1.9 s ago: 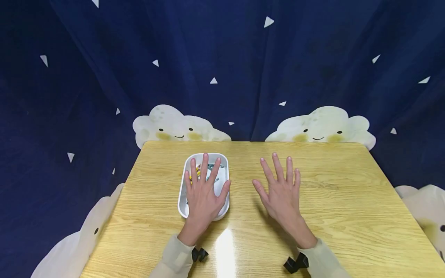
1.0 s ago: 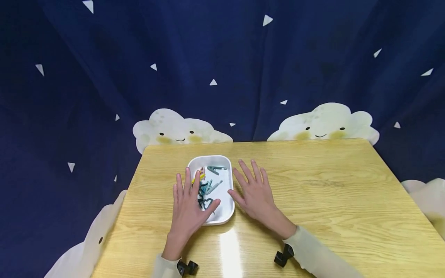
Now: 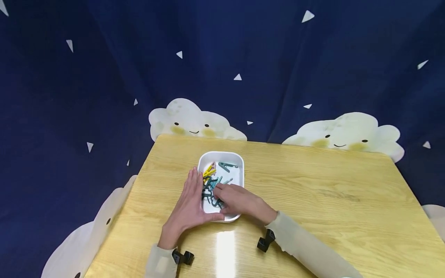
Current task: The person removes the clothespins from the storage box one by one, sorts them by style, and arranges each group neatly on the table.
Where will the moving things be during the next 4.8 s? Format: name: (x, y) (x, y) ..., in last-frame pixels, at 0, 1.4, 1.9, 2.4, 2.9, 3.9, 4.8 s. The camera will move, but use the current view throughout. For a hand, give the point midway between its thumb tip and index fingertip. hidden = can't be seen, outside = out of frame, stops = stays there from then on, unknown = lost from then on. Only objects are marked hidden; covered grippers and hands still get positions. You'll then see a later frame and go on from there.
dark green cloud-shaped clip: (217, 202) (224, 192) (230, 183) (237, 174) (248, 168) (261, 165) (265, 165)
right hand: (219, 208) (223, 193) (227, 184) (234, 174) (245, 167) (259, 163) (263, 162)

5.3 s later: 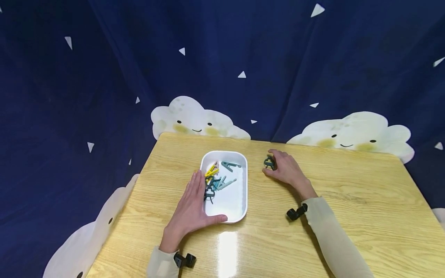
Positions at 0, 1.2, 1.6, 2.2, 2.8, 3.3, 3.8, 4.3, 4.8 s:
right hand: (267, 160) (268, 160) (261, 161) (249, 165) (227, 178) (217, 183) (210, 182) (211, 183) (217, 185)

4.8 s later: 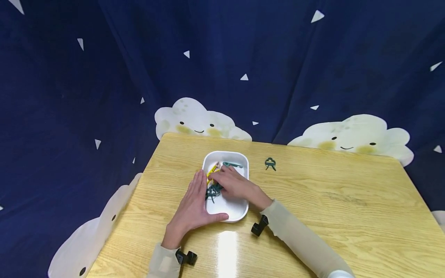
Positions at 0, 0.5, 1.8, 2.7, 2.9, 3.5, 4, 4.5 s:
dark green cloud-shaped clip: (217, 188) (221, 190) (224, 191) (225, 185) (228, 182) (238, 175) (245, 169) (258, 164)
right hand: (218, 184) (221, 187) (223, 188) (224, 180) (227, 178) (239, 172) (248, 168) (261, 165)

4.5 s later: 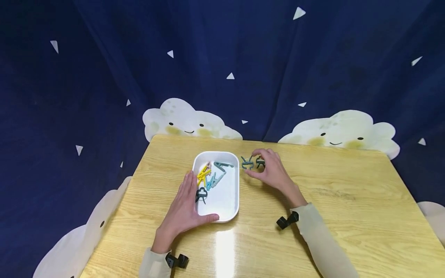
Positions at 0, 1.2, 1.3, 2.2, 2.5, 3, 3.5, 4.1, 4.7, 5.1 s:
dark green cloud-shaped clip: (248, 163) (272, 160) stops
right hand: (250, 164) (275, 159) (276, 160) (276, 162) (277, 163) (277, 163) (275, 158) (258, 160) (240, 174) (224, 184)

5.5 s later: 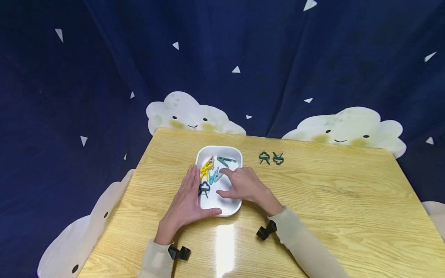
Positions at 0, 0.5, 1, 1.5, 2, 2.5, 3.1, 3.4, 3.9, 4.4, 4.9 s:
dark green cloud-shaped clip: (204, 188) (204, 188) (204, 188) (204, 189) (205, 190) (208, 184) (220, 179) (226, 178) (238, 172) (250, 167) (268, 162)
right hand: (220, 182) (209, 189) (208, 193) (209, 193) (209, 194) (211, 188) (223, 183) (230, 182) (241, 175) (252, 169) (270, 164)

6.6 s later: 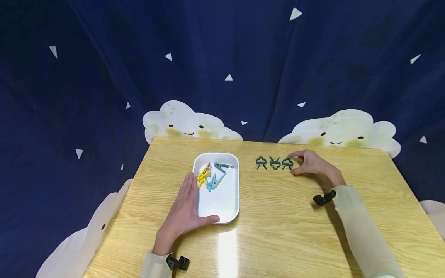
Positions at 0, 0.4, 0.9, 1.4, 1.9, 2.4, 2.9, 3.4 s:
right hand: (290, 165) (291, 165) (290, 164) (289, 163) (278, 167) (246, 174) (227, 179) (224, 180)

